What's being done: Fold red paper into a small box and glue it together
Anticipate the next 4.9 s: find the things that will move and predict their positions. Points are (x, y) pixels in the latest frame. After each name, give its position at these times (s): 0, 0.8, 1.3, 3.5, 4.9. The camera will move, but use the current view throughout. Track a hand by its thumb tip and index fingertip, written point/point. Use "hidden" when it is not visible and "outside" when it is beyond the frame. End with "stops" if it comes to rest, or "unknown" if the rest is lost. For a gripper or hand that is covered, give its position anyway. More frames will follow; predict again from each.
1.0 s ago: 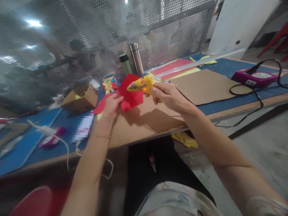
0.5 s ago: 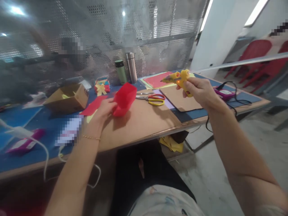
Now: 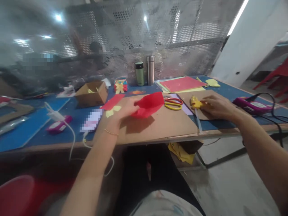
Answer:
folded red paper box: (149, 105) (148, 120) (153, 119) (152, 124) (146, 127)
left hand: (137, 109)/(141, 105) (138, 112)/(137, 114) (140, 110)/(139, 111) (139, 113)/(137, 116) (144, 112)/(143, 113)
right hand: (200, 107)/(198, 106) (151, 104)/(150, 106) (151, 111)/(154, 110) (153, 110)/(152, 113) (149, 108)/(149, 112)

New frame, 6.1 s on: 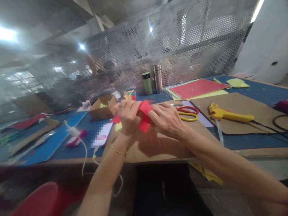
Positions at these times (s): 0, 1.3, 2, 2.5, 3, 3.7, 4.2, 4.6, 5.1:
folded red paper box: (144, 116) (144, 112) (157, 127) (149, 111) (149, 106) (156, 107) (156, 109) (155, 111) (156, 112)
left hand: (141, 105)/(143, 103) (141, 105)/(144, 103) (152, 108)/(155, 109) (139, 103)/(138, 105) (140, 101)/(139, 104) (152, 116)/(153, 116) (154, 123)/(154, 120) (152, 126)/(152, 123) (153, 127)/(152, 125)
right hand: (149, 115)/(150, 119) (149, 115)/(150, 121) (154, 102)/(152, 104) (158, 100)/(154, 103) (152, 110)/(156, 111) (159, 102)/(162, 103) (157, 104)/(160, 104) (155, 105)/(159, 106) (154, 107)/(158, 107)

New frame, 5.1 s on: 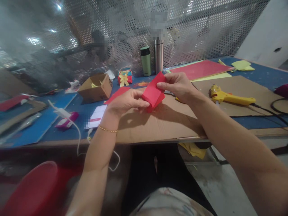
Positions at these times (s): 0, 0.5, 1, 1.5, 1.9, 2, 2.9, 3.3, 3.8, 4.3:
left hand: (150, 108)/(149, 106) (154, 103)/(148, 105) (152, 103)/(147, 104) (153, 105)/(145, 107) (152, 105)/(146, 106) (152, 106)/(147, 106) (151, 110)/(147, 107) (152, 111)/(147, 109) (153, 106)/(148, 107) (154, 100)/(149, 103)

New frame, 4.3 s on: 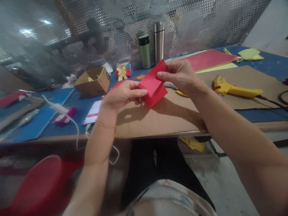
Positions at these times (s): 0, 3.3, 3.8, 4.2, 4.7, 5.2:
folded red paper box: (153, 85) (156, 106) (155, 106) (156, 106) (156, 108) (155, 109)
left hand: (152, 93)/(147, 97) (137, 98)/(141, 95) (145, 99)/(149, 99) (145, 101)/(149, 96) (142, 108)/(145, 102) (140, 110)/(139, 109)
right hand: (153, 76)/(157, 76) (165, 96)/(165, 103) (162, 98)/(160, 106) (162, 93)/(151, 93) (155, 96)/(151, 97) (150, 104)/(153, 104)

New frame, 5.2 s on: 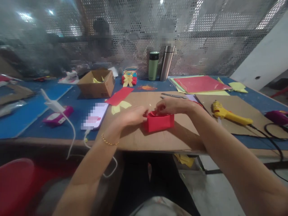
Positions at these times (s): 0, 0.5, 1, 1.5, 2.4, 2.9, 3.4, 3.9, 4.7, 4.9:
folded red paper box: (160, 122) (160, 122) (149, 108) (157, 115) (157, 116) (157, 118) stops
left hand: (145, 120)/(144, 119) (146, 119)/(141, 118) (149, 102)/(147, 99) (157, 107)/(152, 106) (155, 105)/(151, 107) (158, 107)/(153, 109) (152, 107)/(150, 110) (154, 107)/(150, 110) (155, 107)/(145, 111) (155, 107)/(146, 110)
right hand: (156, 115)/(158, 116) (157, 116)/(157, 116) (154, 102)/(159, 101) (152, 103)/(156, 106) (152, 103)/(159, 106) (152, 104)/(152, 103) (152, 105)/(151, 104) (152, 104)/(151, 103) (150, 105)/(151, 106) (150, 105)/(151, 105)

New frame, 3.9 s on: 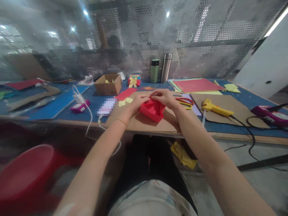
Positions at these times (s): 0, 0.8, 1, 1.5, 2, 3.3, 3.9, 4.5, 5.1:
right hand: (150, 98)/(149, 98) (148, 99)/(150, 100) (149, 99)/(150, 100) (151, 100)/(149, 101) (151, 99)/(157, 102) (150, 100)/(157, 103) stops

